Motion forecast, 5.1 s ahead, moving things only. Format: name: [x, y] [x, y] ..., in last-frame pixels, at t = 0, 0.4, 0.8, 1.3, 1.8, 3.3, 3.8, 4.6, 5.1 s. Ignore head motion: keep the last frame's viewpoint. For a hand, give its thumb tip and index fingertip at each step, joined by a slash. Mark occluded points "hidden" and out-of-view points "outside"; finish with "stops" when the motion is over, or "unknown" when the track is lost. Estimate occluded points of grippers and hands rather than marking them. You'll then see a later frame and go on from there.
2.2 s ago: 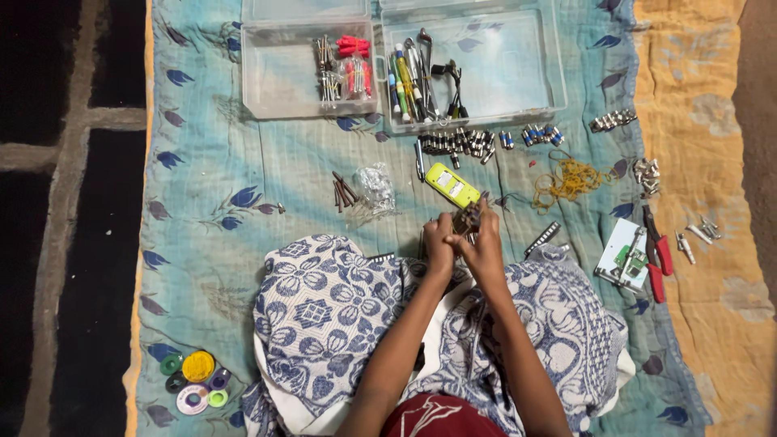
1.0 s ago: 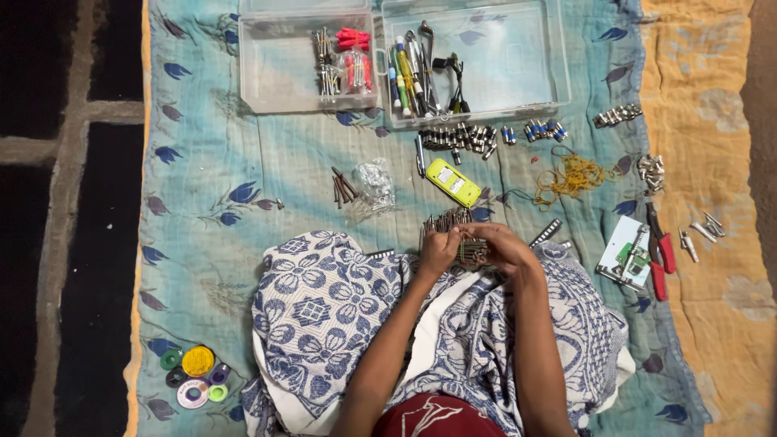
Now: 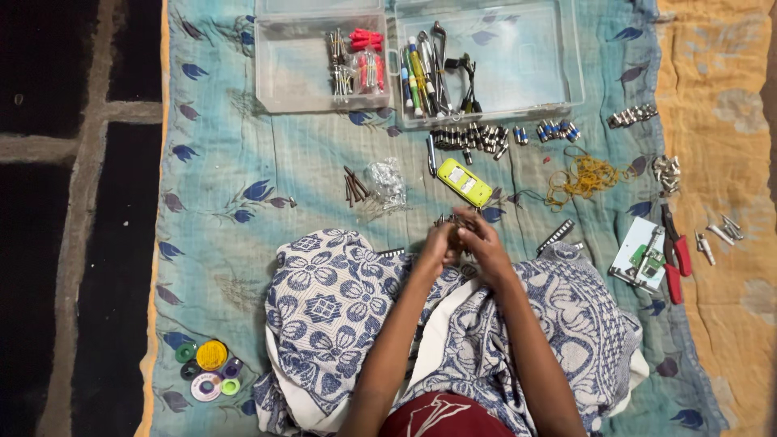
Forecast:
bundle of dark nails: [454, 240] [440, 201] [389, 141] [347, 74] [324, 64] [330, 76] stops
bundle of dark nails: hidden hidden hidden hidden hidden hidden [477, 211] [495, 210] [499, 212]
left hand: [449, 223]/[460, 236] [428, 201]/[444, 203] [404, 162]/[400, 151] [348, 87]/[342, 85] [348, 85]/[336, 76] [517, 405]/[512, 398] [457, 207]/[462, 212] [461, 208]/[468, 208] [477, 210]/[485, 209]
right hand: [463, 233]/[458, 216] [435, 204]/[428, 202] [401, 136]/[390, 141] [366, 82]/[356, 79] [460, 131]/[460, 123] [471, 220]/[494, 212] [480, 219]/[491, 217] [487, 217]/[496, 216] [508, 200]/[505, 197]

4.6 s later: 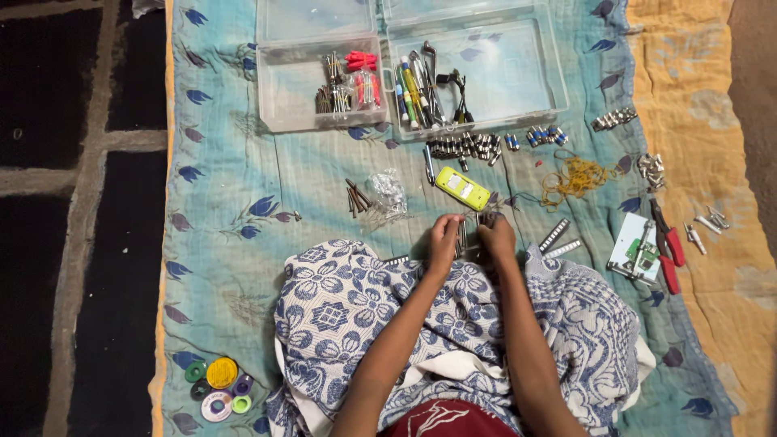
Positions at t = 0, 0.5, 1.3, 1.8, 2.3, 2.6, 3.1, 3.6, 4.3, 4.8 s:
bundle of dark nails: [488, 220] [493, 220] [489, 221] [489, 223] [481, 222] [499, 223] [493, 221] [485, 220] [475, 235] [469, 233]
left hand: [455, 219]/[462, 218] [471, 219]/[479, 218] [480, 245]/[473, 229] [450, 244]/[448, 238] [466, 240]/[465, 239] [440, 236]/[438, 236] [447, 237]/[449, 237] [449, 236]/[439, 240] [464, 214]/[476, 212] [456, 214]/[468, 214]
right hand: [481, 227]/[490, 226] [500, 209]/[496, 205] [497, 207]/[493, 202] [500, 207]/[497, 204] [489, 208]/[489, 203] [511, 207]/[509, 204] [506, 203]/[503, 201] [496, 201]/[494, 197] [450, 223]/[476, 205] [446, 225]/[468, 206]

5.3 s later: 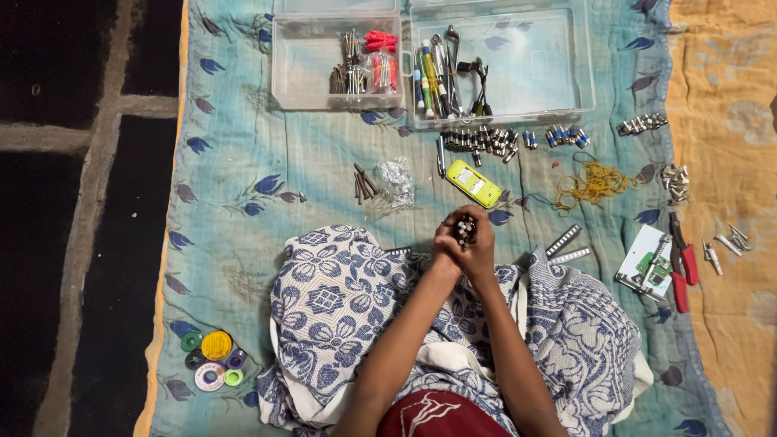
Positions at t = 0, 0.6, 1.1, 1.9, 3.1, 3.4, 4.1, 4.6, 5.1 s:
bundle of dark nails: [464, 228] [461, 226] [512, 217] [503, 221] [511, 220] [508, 221] [492, 203] [501, 207] [489, 238]
yellow rubber band: hidden hidden hidden [601, 200] [560, 199] [556, 198] [502, 202] [494, 205] [491, 229]
left hand: [455, 211]/[467, 212] [454, 205]/[464, 212] [509, 196]/[521, 201] [499, 199]/[514, 203] [509, 203]/[520, 210] [504, 204]/[517, 212] [472, 192]/[479, 198] [480, 195]/[485, 209] [477, 214]/[480, 229]
right hand: [432, 240]/[460, 211] [472, 252]/[475, 206] [576, 220]/[578, 219] [595, 198]/[602, 200] [575, 189]/[556, 179] [559, 183]/[550, 170] [476, 220]/[519, 179] [487, 203]/[501, 201] [484, 219]/[490, 218]

